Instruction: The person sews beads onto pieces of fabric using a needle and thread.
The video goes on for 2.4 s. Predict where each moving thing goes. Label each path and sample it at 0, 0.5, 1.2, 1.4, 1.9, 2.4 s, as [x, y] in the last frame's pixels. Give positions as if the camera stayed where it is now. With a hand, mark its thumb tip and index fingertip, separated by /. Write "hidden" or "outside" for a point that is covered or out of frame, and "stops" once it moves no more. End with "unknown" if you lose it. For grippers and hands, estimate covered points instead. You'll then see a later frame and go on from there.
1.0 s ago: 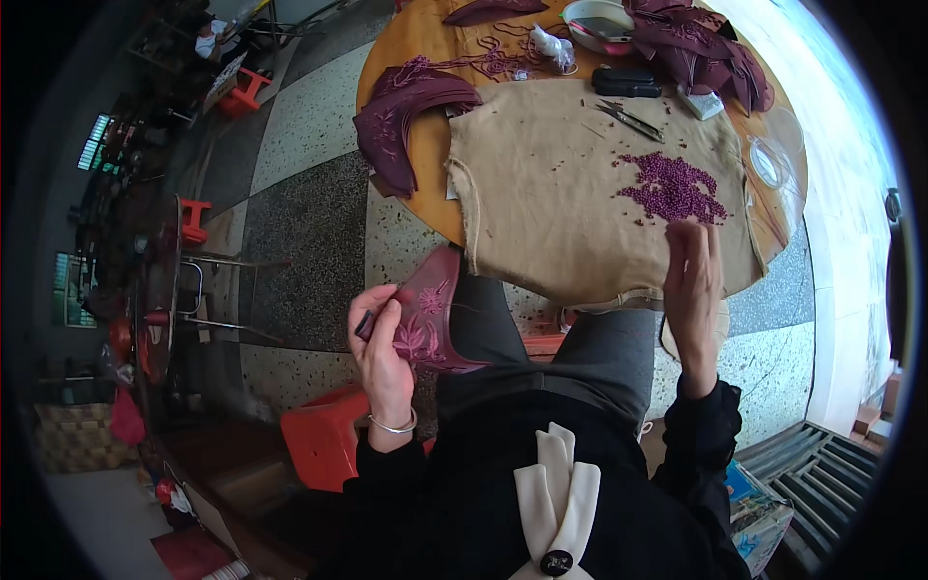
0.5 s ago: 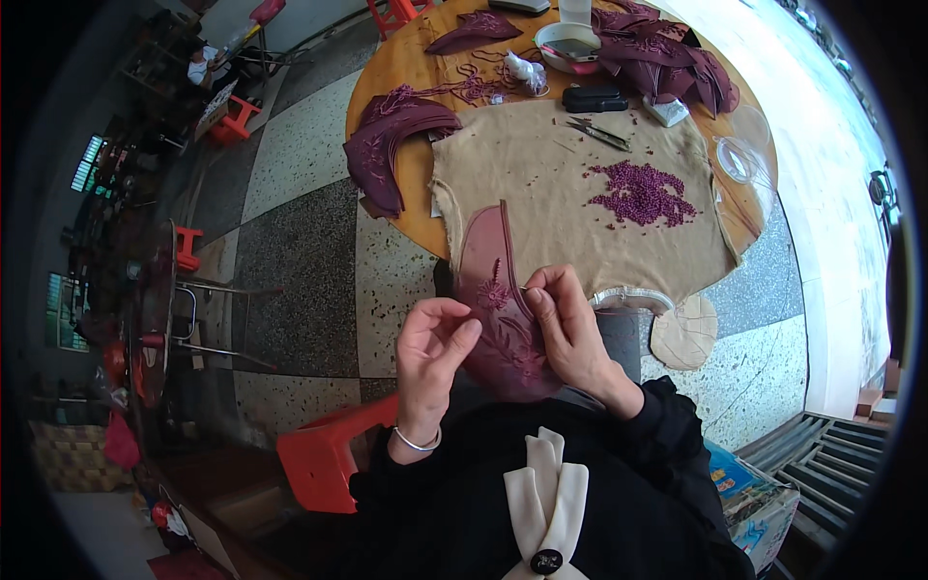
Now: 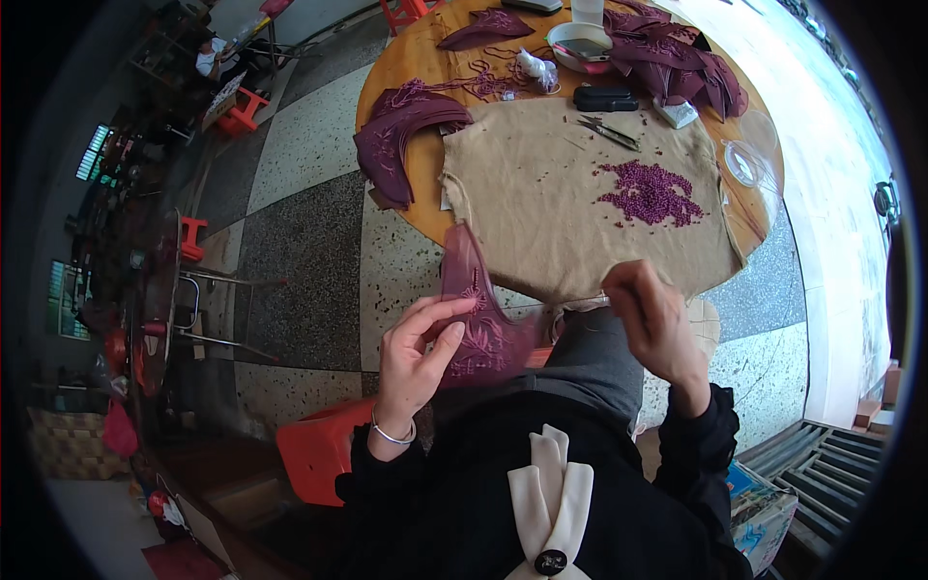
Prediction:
maroon embroidered mesh fabric piece: [476, 319] [488, 319] [503, 309] [505, 310] [507, 307] [517, 309]
sewing needle with maroon thread: [605, 287] [627, 270] [517, 328] [518, 328] [516, 330] [530, 327]
left hand: [463, 324]/[468, 314] [476, 333]/[468, 292] [499, 338]/[487, 291] [499, 338]/[490, 291] [503, 340]/[492, 295] [510, 335]/[501, 294]
right hand: [615, 295]/[615, 284] [630, 278]/[630, 269] [525, 339]/[529, 324] [526, 341]/[531, 326] [528, 342]/[531, 329] [534, 335]/[540, 328]

